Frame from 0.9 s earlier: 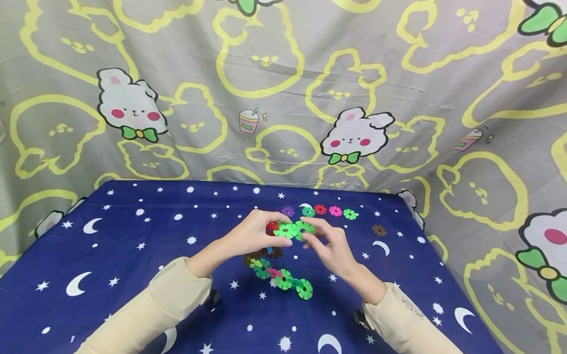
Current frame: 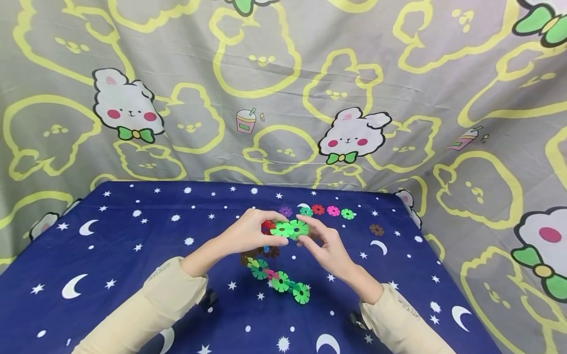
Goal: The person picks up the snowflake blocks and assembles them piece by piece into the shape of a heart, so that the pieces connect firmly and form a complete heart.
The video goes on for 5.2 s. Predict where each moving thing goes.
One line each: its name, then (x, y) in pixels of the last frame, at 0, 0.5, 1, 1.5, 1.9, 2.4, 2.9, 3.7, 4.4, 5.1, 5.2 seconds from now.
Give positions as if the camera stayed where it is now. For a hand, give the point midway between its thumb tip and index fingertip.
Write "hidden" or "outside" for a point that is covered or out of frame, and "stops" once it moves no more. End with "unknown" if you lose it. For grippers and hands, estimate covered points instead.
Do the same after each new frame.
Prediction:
multicolored snowflake block chain: (266, 261) (266, 261) (265, 261) (266, 263) (263, 262) (265, 261) (264, 262) (264, 261) (271, 250) stops
light green snowflake block: (298, 229) (300, 231) (297, 230) (289, 228) (284, 225) (283, 225) (282, 226) (280, 224) stops
light green snowflake block: (347, 213) (347, 213) (347, 213) (347, 213) (347, 213) (347, 213) (345, 220) (339, 217) (308, 215) (301, 217) (300, 219)
left hand: (289, 234) (291, 237) (288, 235) (290, 223) (284, 219) stops
right hand: (298, 230) (294, 231) (297, 230) (294, 227) (334, 201) (344, 219) (346, 223) (339, 224) (301, 219) stops

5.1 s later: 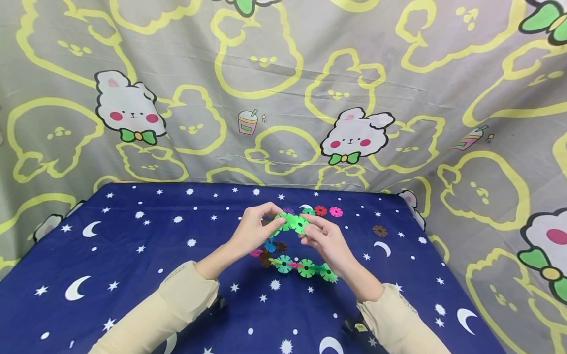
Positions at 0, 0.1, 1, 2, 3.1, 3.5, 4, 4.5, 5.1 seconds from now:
light green snowflake block: (285, 222) (285, 223) (279, 226) (274, 231) (275, 235) (274, 234) (270, 229) stops
light green snowflake block: (300, 224) (300, 226) (295, 228) (287, 231) (289, 238) (288, 236) (285, 229) stops
brown snowflake block: (380, 231) (380, 231) (380, 231) hidden (375, 232) (351, 224) (318, 222) (302, 232) (298, 231)
left hand: (286, 219) (286, 221) (286, 226) (290, 236) (291, 245) (290, 243) (287, 235) stops
right hand: (303, 222) (303, 224) (300, 227) (361, 208) (379, 235) (356, 223) (320, 222) (302, 233) (296, 233)

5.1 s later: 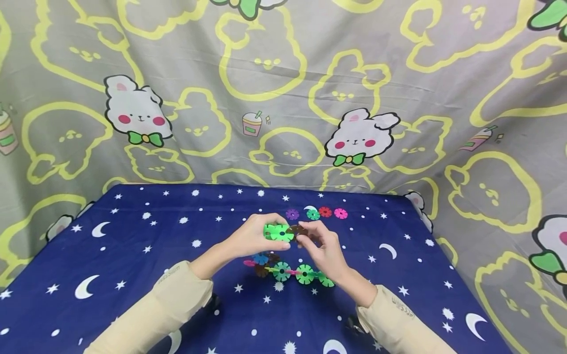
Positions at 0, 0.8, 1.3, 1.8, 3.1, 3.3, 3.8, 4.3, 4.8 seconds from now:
brown snowflake block: (299, 232) (297, 231) (289, 226) (287, 226) (288, 229) (288, 228) (287, 225) (290, 225) (290, 229)
pink snowflake block: (340, 213) (340, 213) (340, 213) (340, 213) (338, 225) (338, 228) (312, 223) (300, 226) (294, 229)
left hand: (289, 240) (292, 225) (289, 223) (288, 224) (288, 228) (287, 226) (285, 223) (288, 225) (290, 226)
right hand: (298, 234) (297, 231) (302, 223) unknown

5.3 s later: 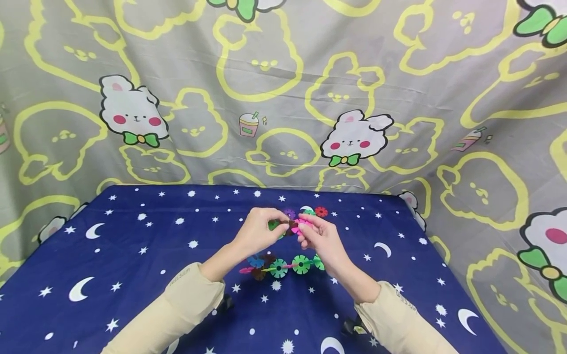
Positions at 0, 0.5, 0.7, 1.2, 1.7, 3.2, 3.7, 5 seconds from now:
multicolored snowflake block chain: (264, 265) (262, 262) (261, 262) (258, 264) (255, 265) (241, 266) (240, 266) (247, 263)
light green snowflake block: (277, 231) (272, 232) (271, 232) (262, 239) hidden hidden hidden hidden
brown snowflake block: (290, 227) (284, 227) (283, 228) (274, 223) (273, 226) hidden hidden hidden
pink snowflake block: (300, 226) (300, 229) (299, 230) (290, 227) (282, 225) (271, 228) (267, 223) (269, 218)
purple snowflake block: (289, 213) (289, 213) (289, 213) (289, 213) (289, 213) (291, 222) stops
left hand: (289, 225) (285, 225) (285, 220) (289, 226) (288, 230) (277, 240) (278, 237) (287, 232)

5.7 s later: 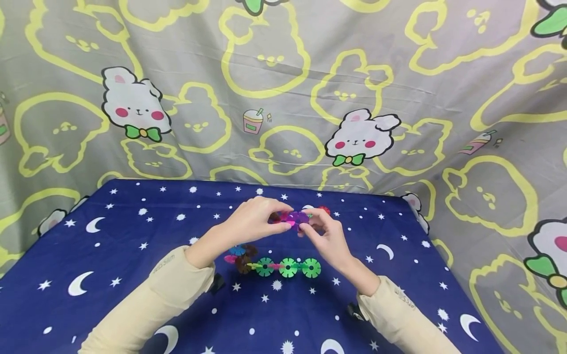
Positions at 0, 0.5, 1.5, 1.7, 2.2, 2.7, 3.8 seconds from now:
left hand: (293, 222) (298, 210) (299, 219) (298, 217) stops
right hand: (302, 222) (310, 210) (313, 225) (310, 226) (312, 215) (307, 213) (306, 212)

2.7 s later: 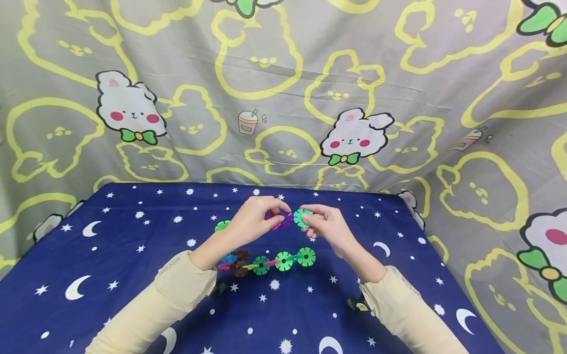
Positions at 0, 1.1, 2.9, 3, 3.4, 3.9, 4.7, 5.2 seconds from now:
purple snowflake block: (285, 219) (287, 214) (278, 219) (277, 220) (277, 219) stops
teal green snowflake block: (302, 218) (299, 216) (292, 222) (292, 222) (291, 223) (290, 221) stops
red snowflake block: (319, 208) (319, 208) hidden (320, 218) (311, 224) (311, 220) (303, 221) (300, 217)

